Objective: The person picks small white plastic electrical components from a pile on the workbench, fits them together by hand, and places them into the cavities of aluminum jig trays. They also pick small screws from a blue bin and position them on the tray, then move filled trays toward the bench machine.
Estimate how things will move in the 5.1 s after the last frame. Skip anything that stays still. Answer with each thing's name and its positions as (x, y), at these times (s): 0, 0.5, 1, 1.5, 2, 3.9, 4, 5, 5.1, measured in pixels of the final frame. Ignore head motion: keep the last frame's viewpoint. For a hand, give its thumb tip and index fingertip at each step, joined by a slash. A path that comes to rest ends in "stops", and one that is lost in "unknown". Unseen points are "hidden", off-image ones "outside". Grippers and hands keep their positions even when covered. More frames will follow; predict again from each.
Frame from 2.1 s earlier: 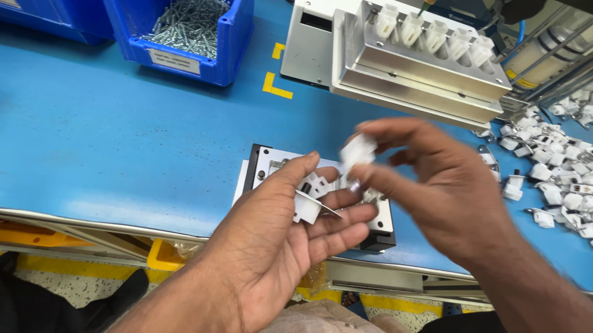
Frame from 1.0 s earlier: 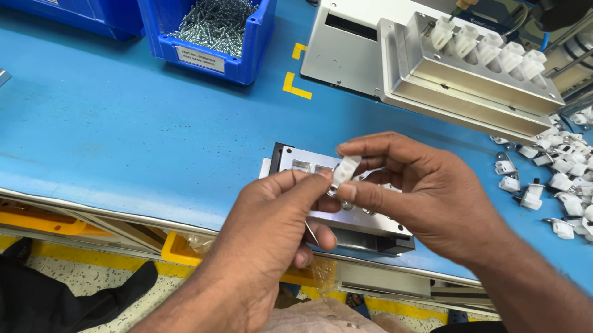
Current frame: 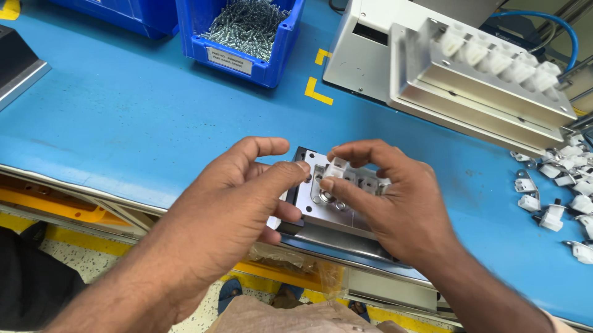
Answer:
aluminum jig tray: (354, 196) (354, 196) (346, 197) (543, 231) outside (433, 59) stops
aluminum jig tray: (496, 69) (496, 69) (427, 52) (387, 149) (357, 220) (355, 204) stops
white plastic switch component: (367, 189) (367, 189) (362, 196) (555, 233) hidden (443, 45) stops
white plastic switch component: (343, 188) (343, 189) (342, 191) (540, 221) hidden (421, 36) stops
white plastic switch component: (334, 176) (318, 178) (320, 184) (521, 209) hidden (422, 27) stops
left hand: (304, 171)/(286, 158) (297, 162)/(295, 161) (429, 75)/(409, 21) (455, 59)/(411, 30) (336, 249)/(341, 183) (474, 210)/(458, 211) (493, 216)/(477, 218) (583, 275)/(560, 268) (577, 287)/(556, 283)
right hand: (325, 191)/(333, 163) (323, 190)/(333, 157) (359, 247)/(366, 164) (517, 283)/(553, 202) (542, 208)/(550, 166) unknown

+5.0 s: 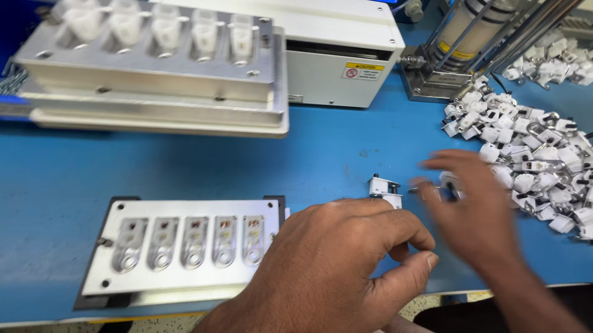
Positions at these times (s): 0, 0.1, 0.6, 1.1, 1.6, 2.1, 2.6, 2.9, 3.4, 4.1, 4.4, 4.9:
white plastic switch component: hidden hidden (403, 189) (408, 191) (413, 179) (424, 176) (426, 173) (423, 173) (253, 201) (387, 212) (388, 212) (398, 174)
handful of white plastic switch components: (385, 191) (385, 191) (385, 191) (385, 191) (385, 191) (404, 212) (373, 186) (379, 231) outside (370, 260) (406, 265) outside
left hand: (427, 269)/(416, 259) (416, 290)/(408, 281) (389, 289)/(371, 234) (355, 219)/(348, 175) (344, 168)/(320, 161) (396, 219)/(383, 191) (349, 144)/(351, 152) (349, 174)/(356, 184) (238, 305)/(256, 288) (380, 210)/(381, 217) (398, 214)/(389, 220) (321, 239)/(321, 246)
right hand: (413, 199)/(422, 169) (445, 182)/(463, 163) (406, 198)/(396, 173) (403, 196)/(396, 183) (418, 183)/(409, 176) (431, 178)/(422, 173) (436, 177)/(427, 164) (427, 182)/(420, 166) (269, 219)/(274, 181) (383, 240)/(385, 200) (381, 236)/(392, 199) (365, 188)/(372, 177)

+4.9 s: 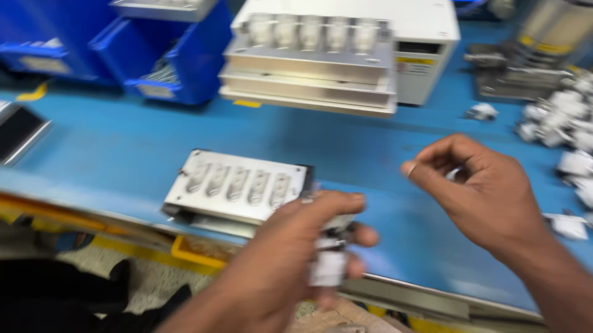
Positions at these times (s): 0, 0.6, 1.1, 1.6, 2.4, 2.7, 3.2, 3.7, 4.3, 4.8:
aluminum jig tray: hidden outside outside (393, 256) (371, 194) stops
white plastic switch component: (455, 174) (455, 174) (455, 174) (455, 174) (455, 171) (455, 170) (419, 206) hidden hidden hidden
handful of white plastic switch components: (330, 252) (25, 297) outside (94, 215) (297, 214) (343, 207) (369, 206) (385, 200) (384, 207) (392, 223)
white plastic switch component: hidden hidden hidden hidden hidden hidden (379, 187) (401, 196) (397, 192) hidden
white plastic switch component: hidden hidden hidden hidden hidden hidden hidden hidden (376, 200) (405, 189)
left hand: (345, 198)/(349, 212) (30, 256)/(58, 256) (18, 245)/(46, 247) (152, 177)/(172, 187) (308, 185)/(324, 187) (356, 181)/(353, 177) (379, 195)/(382, 197) (407, 207)/(406, 198) (368, 179)/(383, 193) (384, 184)/(404, 203)
right hand: (411, 177)/(423, 170) outside outside (384, 267)/(387, 179) (393, 195)/(400, 154) (451, 180)/(461, 161) (420, 218)/(425, 194) (412, 204)/(405, 189) (411, 206)/(411, 178) (414, 197)/(406, 186)

